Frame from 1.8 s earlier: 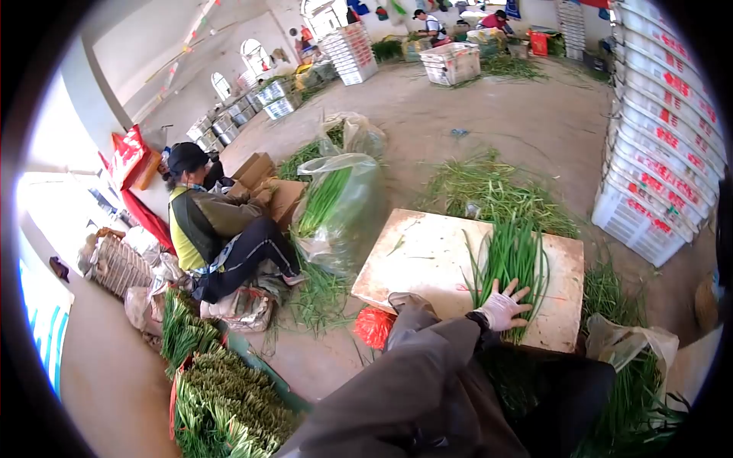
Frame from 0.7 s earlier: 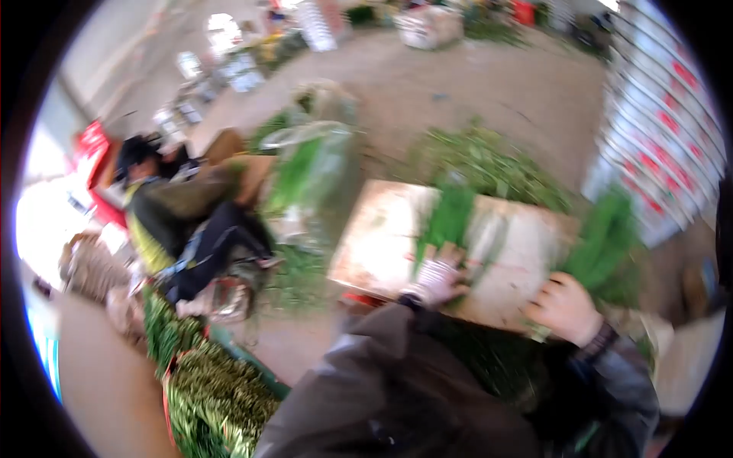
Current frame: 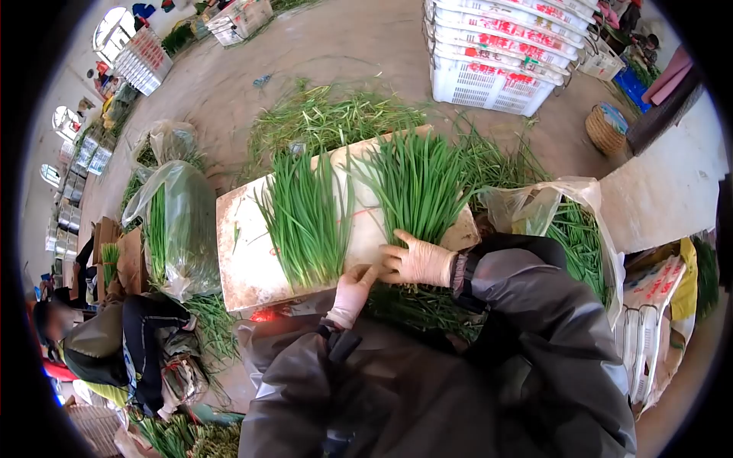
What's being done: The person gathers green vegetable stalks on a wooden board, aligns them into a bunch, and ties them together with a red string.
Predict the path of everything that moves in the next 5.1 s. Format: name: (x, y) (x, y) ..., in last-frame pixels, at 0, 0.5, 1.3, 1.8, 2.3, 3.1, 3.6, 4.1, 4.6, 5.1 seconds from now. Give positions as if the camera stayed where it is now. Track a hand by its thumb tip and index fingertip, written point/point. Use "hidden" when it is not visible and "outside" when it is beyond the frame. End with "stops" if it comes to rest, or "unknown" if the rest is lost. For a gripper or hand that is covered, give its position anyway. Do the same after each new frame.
large bunch of green chives: (417, 192) (418, 209) (421, 213) (419, 232) (413, 232) (394, 136) (385, 163) (391, 168) (392, 175) (397, 224)
left hand: (375, 269)/(374, 267) (404, 261)/(368, 245) (408, 268)/(409, 248) (411, 286)/(415, 281) (407, 277)/(413, 273) (416, 240)/(405, 204) (406, 226)/(397, 200) (406, 221)/(400, 197) (404, 225)/(399, 191) (396, 238)/(408, 213)
right hand: (404, 273)/(385, 272) (441, 283)/(447, 280) (442, 254)/(435, 254) (420, 293)/(420, 279) (416, 276)/(410, 268) (412, 233)/(407, 200) (404, 215)/(405, 191) (414, 209)/(423, 170) (408, 218)/(403, 200) (399, 230)/(390, 223)

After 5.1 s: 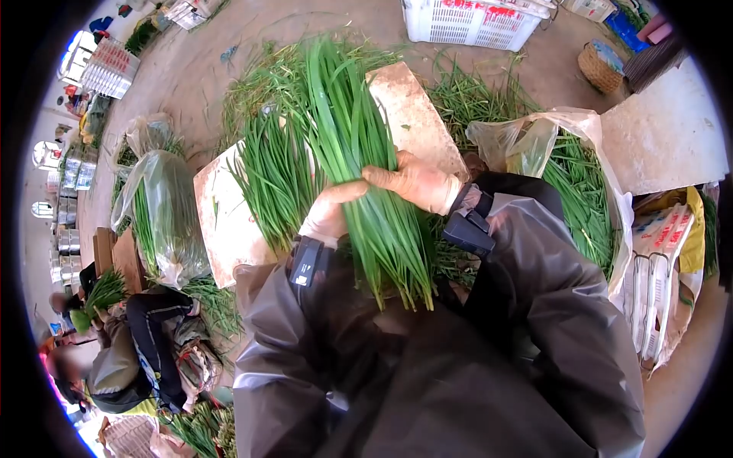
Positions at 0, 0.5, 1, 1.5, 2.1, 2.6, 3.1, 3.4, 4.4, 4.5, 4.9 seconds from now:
large bunch of green chives: (362, 166) (346, 173) (325, 185) (293, 193) (273, 198) (282, 192) (322, 162) (335, 179) (287, 179) stops
left hand: (360, 182)/(376, 153) (350, 181)/(360, 167) (332, 183)/(344, 155) (285, 182)/(300, 153) (246, 195)/(259, 159) (275, 191)/(292, 154) (334, 174)/(337, 159) (329, 183)/(346, 160) (294, 174)/(291, 162) stops
right hand: (363, 173)/(357, 167) (348, 174)/(367, 142) (370, 180)/(376, 141) (364, 258)/(362, 247) (439, 157)/(446, 150) (363, 218)/(366, 169) (341, 224)/(337, 193) (354, 207)/(339, 203) (360, 254)/(358, 232) (364, 248)/(365, 230) (369, 234)/(378, 222)

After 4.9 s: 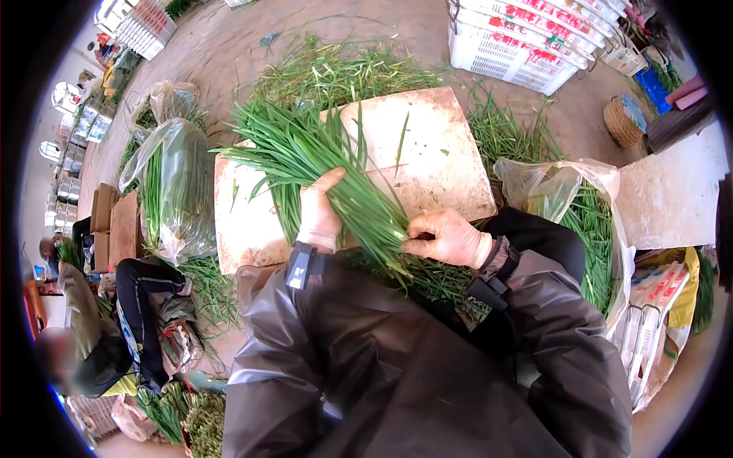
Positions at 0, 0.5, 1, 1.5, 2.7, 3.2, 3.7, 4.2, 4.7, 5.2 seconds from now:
large bunch of green chives: (330, 177) (320, 177) (343, 179) (353, 182) (352, 180) (327, 178) (336, 165) (334, 170) (334, 174) (349, 169)
left hand: (340, 171)/(339, 159) (322, 171)/(327, 160) (354, 183)/(360, 165) (359, 184)/(369, 163) (369, 179)/(370, 167) (330, 168)/(334, 159) (358, 167)/(358, 156) (355, 169)/(351, 156) (345, 172)/(346, 164) (362, 157)/(355, 151)
right hand: (407, 250)/(416, 240) (457, 268)/(456, 260) (397, 211)/(395, 199) (384, 222)/(388, 212) (443, 175)/(436, 175) (464, 232)/(469, 227) (371, 216)/(377, 198) (381, 152)/(382, 152) (406, 194)/(414, 185) (379, 226)/(379, 190)

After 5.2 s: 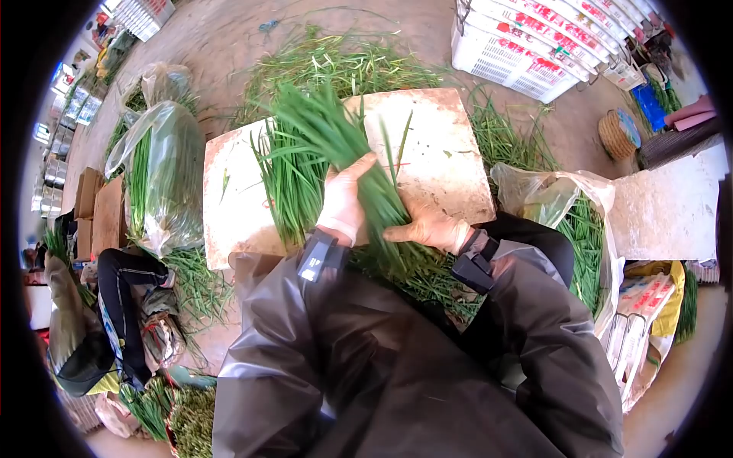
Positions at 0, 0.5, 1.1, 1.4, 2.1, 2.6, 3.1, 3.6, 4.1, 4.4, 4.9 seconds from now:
large bunch of green chives: (355, 166) (396, 166) (401, 161) stops
left hand: (371, 155)/(362, 148) (388, 173)/(360, 150) (413, 230)/(391, 211) (391, 230)/(378, 209) (378, 232)/(359, 215) (382, 238)/(362, 213) (379, 237)/(362, 204) (379, 239)/(364, 216) (389, 234)/(374, 212) (384, 232)/(369, 216) (385, 226)/(370, 221)
right hand: (385, 228)/(383, 190) (417, 192)/(427, 174) (426, 230)/(438, 220) (431, 226)/(439, 219) (417, 228)/(416, 217) (420, 221)/(419, 217) (409, 249)/(404, 246) (496, 194)/(491, 183) (462, 178)/(465, 157) (417, 225)/(433, 209) (443, 183)/(441, 174)

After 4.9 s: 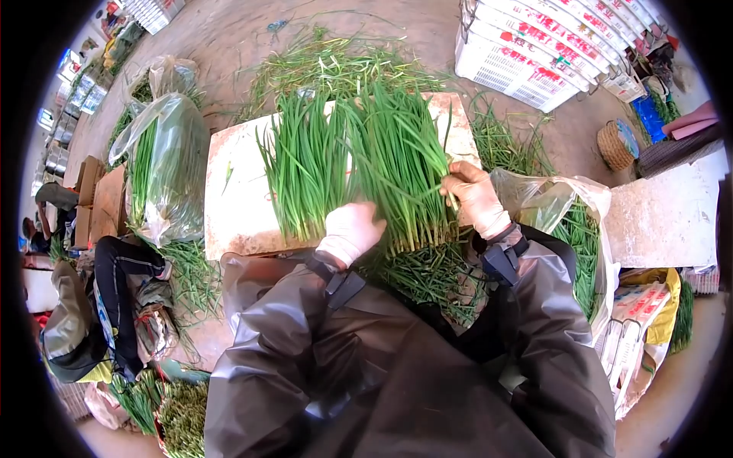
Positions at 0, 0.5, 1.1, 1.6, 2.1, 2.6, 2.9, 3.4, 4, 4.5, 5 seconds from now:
left hand: (385, 222)/(371, 217) (391, 191)/(390, 198) (382, 196)/(382, 192) (393, 203)/(383, 187) (412, 207)/(420, 177) (412, 219)/(420, 195) (409, 219)/(412, 200) (404, 221)/(409, 201) (400, 222)/(406, 201) stops
right hand: (443, 181)/(441, 173) (400, 234)/(401, 218) (419, 210)/(425, 207) (432, 197)/(435, 193) (432, 204)/(433, 200) (451, 197)/(444, 193) (490, 159)/(490, 151) (429, 227)/(418, 219) (422, 224)/(425, 218) (417, 234)/(428, 212) (421, 227)/(429, 212)

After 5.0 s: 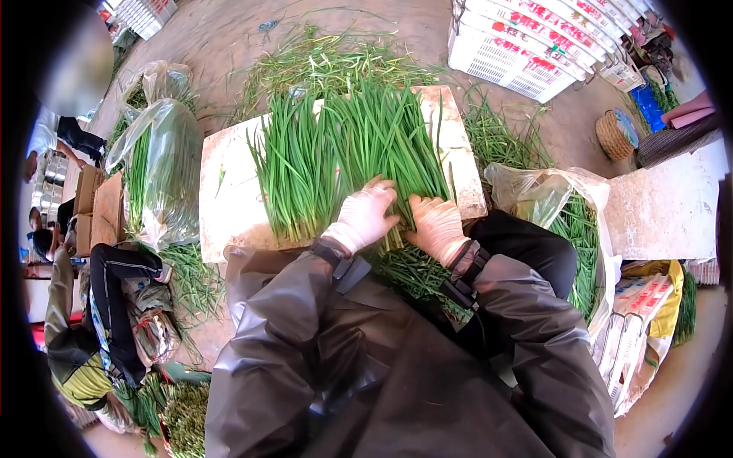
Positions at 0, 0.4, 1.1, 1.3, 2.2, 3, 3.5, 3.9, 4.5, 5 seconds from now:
left hand: (395, 219)/(391, 199) (395, 217)/(395, 192) (410, 216)/(408, 212) (410, 224)/(407, 223) (416, 257)/(409, 252) (407, 236)/(410, 225) (406, 227)/(430, 199) (406, 227)/(428, 205) (409, 231)/(435, 214) (408, 225)/(434, 200)
right hand: (412, 224)/(419, 208) (426, 222)/(426, 202) (420, 218)/(422, 208) (418, 218)/(422, 209) (436, 192)/(442, 188) (427, 182)/(434, 178) (432, 186)/(435, 181) (466, 161)/(465, 156) (460, 222)/(462, 211) (448, 233)/(436, 222)

